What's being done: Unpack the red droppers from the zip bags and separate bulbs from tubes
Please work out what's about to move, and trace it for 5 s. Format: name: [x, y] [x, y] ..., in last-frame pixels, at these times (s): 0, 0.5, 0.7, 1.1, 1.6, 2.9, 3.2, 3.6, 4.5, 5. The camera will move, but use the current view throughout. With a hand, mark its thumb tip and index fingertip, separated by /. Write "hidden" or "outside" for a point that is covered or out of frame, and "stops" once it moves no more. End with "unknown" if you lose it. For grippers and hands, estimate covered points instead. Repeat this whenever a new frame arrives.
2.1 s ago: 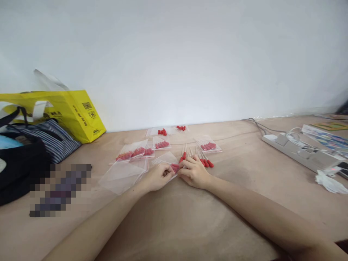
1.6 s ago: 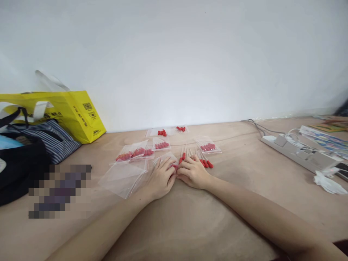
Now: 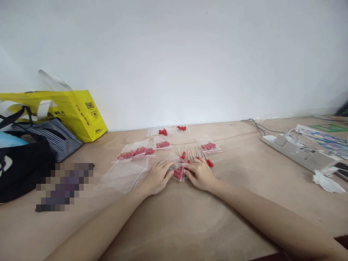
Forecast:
bunch of red droppers: [178, 173] [182, 175] [181, 175] [179, 174] [179, 175] [180, 174] [180, 174] [180, 174] [183, 174] [195, 170]
pile of red droppers: [198, 157] [198, 157] [198, 157] [198, 157] [198, 157] [193, 161] [188, 156] [187, 154] [191, 155] [191, 155]
left hand: [173, 171]/[175, 164] [173, 180]/[177, 171] [173, 179]/[176, 170] stops
right hand: [185, 172]/[185, 173] [183, 184]/[190, 175] [184, 183]/[187, 172] [181, 179]/[182, 171] [185, 172]/[181, 170] [194, 177]/[189, 158] [189, 166]/[185, 151] [191, 163]/[189, 160] [184, 181]/[180, 178] [193, 171]/[193, 167]

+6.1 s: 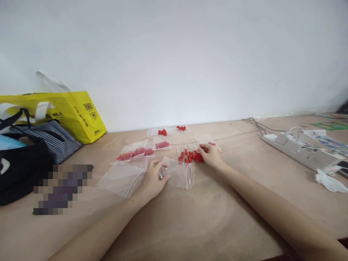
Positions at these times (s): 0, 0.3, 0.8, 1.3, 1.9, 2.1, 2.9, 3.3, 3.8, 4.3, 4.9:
clear zip bag: [177, 173] [171, 168] [135, 169] [136, 167] [138, 165] [138, 167] [138, 165] [136, 166] [132, 173] [131, 174] [129, 179]
clear zip bag: [207, 142] [207, 142] [207, 142] [207, 144] [205, 145] [204, 145] [187, 153] [171, 162] [164, 164] [155, 177] [162, 178]
bunch of red droppers: [208, 146] [208, 146] [208, 146] [207, 146] [205, 147] [203, 147] [189, 157] [174, 167] [170, 168] [163, 180] [164, 182]
left hand: [167, 176]/[168, 169] [162, 164]/[162, 162] [125, 170]/[122, 164] [143, 181]/[147, 168] [151, 172]/[152, 164] [155, 172]/[155, 164] [154, 172]/[154, 167] [146, 165]/[148, 160] [138, 161]/[140, 157] [139, 164]/[142, 162] [178, 193]/[168, 182]
right hand: [199, 149]/[197, 147] [197, 151]/[195, 155] [197, 152]/[196, 153] [213, 143]/[218, 143] [211, 145]/[215, 150] [204, 147]/[211, 151] unknown

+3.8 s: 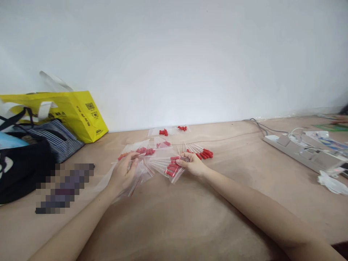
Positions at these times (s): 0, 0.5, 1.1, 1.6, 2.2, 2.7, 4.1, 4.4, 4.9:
clear zip bag: [134, 173] [132, 174] [130, 179] stops
clear zip bag: [166, 164] [157, 177] [164, 178] [164, 178] [164, 178] [164, 178] [165, 179] [166, 178] [162, 177]
bunch of red droppers: [172, 168] [164, 180] [166, 182] [165, 182] [166, 184] [166, 183] [165, 180] [166, 178] hidden
left hand: [139, 160]/[142, 157] [140, 164]/[143, 162] [179, 193]/[169, 182] [173, 173]/[169, 179] [175, 177]/[170, 180] [175, 176]/[171, 179] [171, 178]/[171, 179] [175, 185]/[171, 180] [173, 179]/[172, 178]
right hand: [175, 162]/[176, 161] [174, 169]/[175, 164] [182, 178]/[175, 173] [182, 177]/[175, 172] [177, 174]/[175, 174] [177, 174]/[177, 175] [177, 179]/[178, 178] [183, 180]/[181, 179] [185, 177]/[183, 177]

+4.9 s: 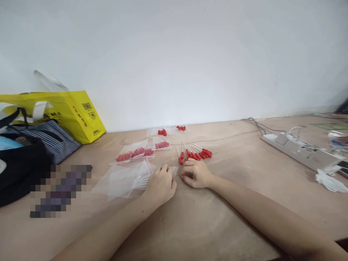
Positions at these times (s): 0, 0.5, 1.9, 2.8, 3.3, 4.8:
clear zip bag: [160, 178] [161, 177] [166, 179] [169, 179] stops
bunch of red droppers: hidden hidden [169, 184] [172, 181] [172, 178] [172, 176]
left hand: [172, 179]/[171, 178] [170, 175]/[168, 179] [173, 173]/[176, 177] [170, 191]/[174, 169] [169, 184]/[173, 168] [168, 180]/[172, 168]
right hand: [184, 177]/[182, 177] [182, 177]/[179, 176] [180, 178]/[181, 180] [183, 176]/[185, 180] [180, 179]/[171, 172] [174, 186]/[173, 174]

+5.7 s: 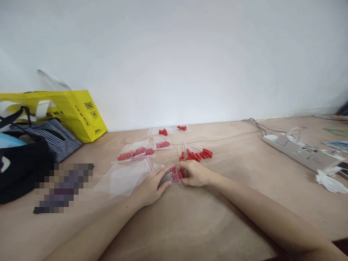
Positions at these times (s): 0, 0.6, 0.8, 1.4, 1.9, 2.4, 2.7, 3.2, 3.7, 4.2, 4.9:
bunch of red droppers: [178, 174] [190, 174] [191, 173] [214, 147] [197, 149] [202, 153] [202, 153] [202, 153] [202, 153] [202, 153] hidden
small bunch of red droppers: hidden [176, 170] [176, 170] [176, 170] [176, 170] [176, 170] [176, 170] [177, 174] [179, 176] [185, 177] [215, 144]
left hand: [169, 181]/[173, 167] [169, 181]/[174, 168] [169, 181]/[174, 168] [169, 181]/[173, 169] [169, 181]/[173, 170] [169, 181]/[174, 169] [169, 183]/[174, 170] [168, 180]/[175, 171] [170, 183]/[174, 172] [170, 183]/[175, 175] [169, 183]/[174, 176]
right hand: [182, 182]/[178, 174] [189, 185]/[185, 176] [189, 184]/[185, 176] [211, 147]/[209, 145] [195, 151]/[193, 150] [195, 156]/[194, 159] [186, 176]/[184, 175] [182, 178]/[181, 171] [181, 183]/[184, 177] [188, 183]/[186, 181] [217, 148]/[216, 148]

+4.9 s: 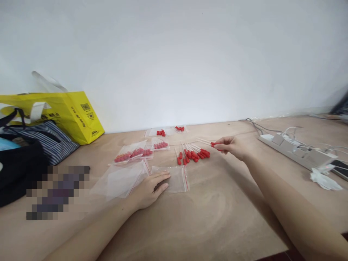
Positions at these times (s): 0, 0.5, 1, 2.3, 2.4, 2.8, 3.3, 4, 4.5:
clear zip bag: [170, 179] [171, 178] [167, 176] [133, 179] stops
small bunch of red droppers: [212, 144] [200, 150] hidden hidden hidden hidden hidden hidden hidden
zip bag of red droppers: [122, 157] [122, 157] [122, 157] [123, 150] [118, 143] [153, 153] [170, 165] [171, 166] [171, 168]
left hand: [166, 184]/[172, 177] [163, 179]/[161, 169] [159, 176]/[160, 168] [121, 151]/[121, 152] [117, 141]/[117, 143] [156, 152]/[157, 154] [178, 171]/[178, 174] [172, 177]/[171, 180] [172, 180]/[170, 181]
right hand: [214, 148]/[214, 148] [196, 151]/[198, 152] [184, 169]/[182, 150] [185, 171]/[182, 168] [185, 170]/[182, 168] [186, 169]/[184, 169] [182, 175]/[180, 167] [180, 175]/[177, 175] [180, 175]/[177, 178]

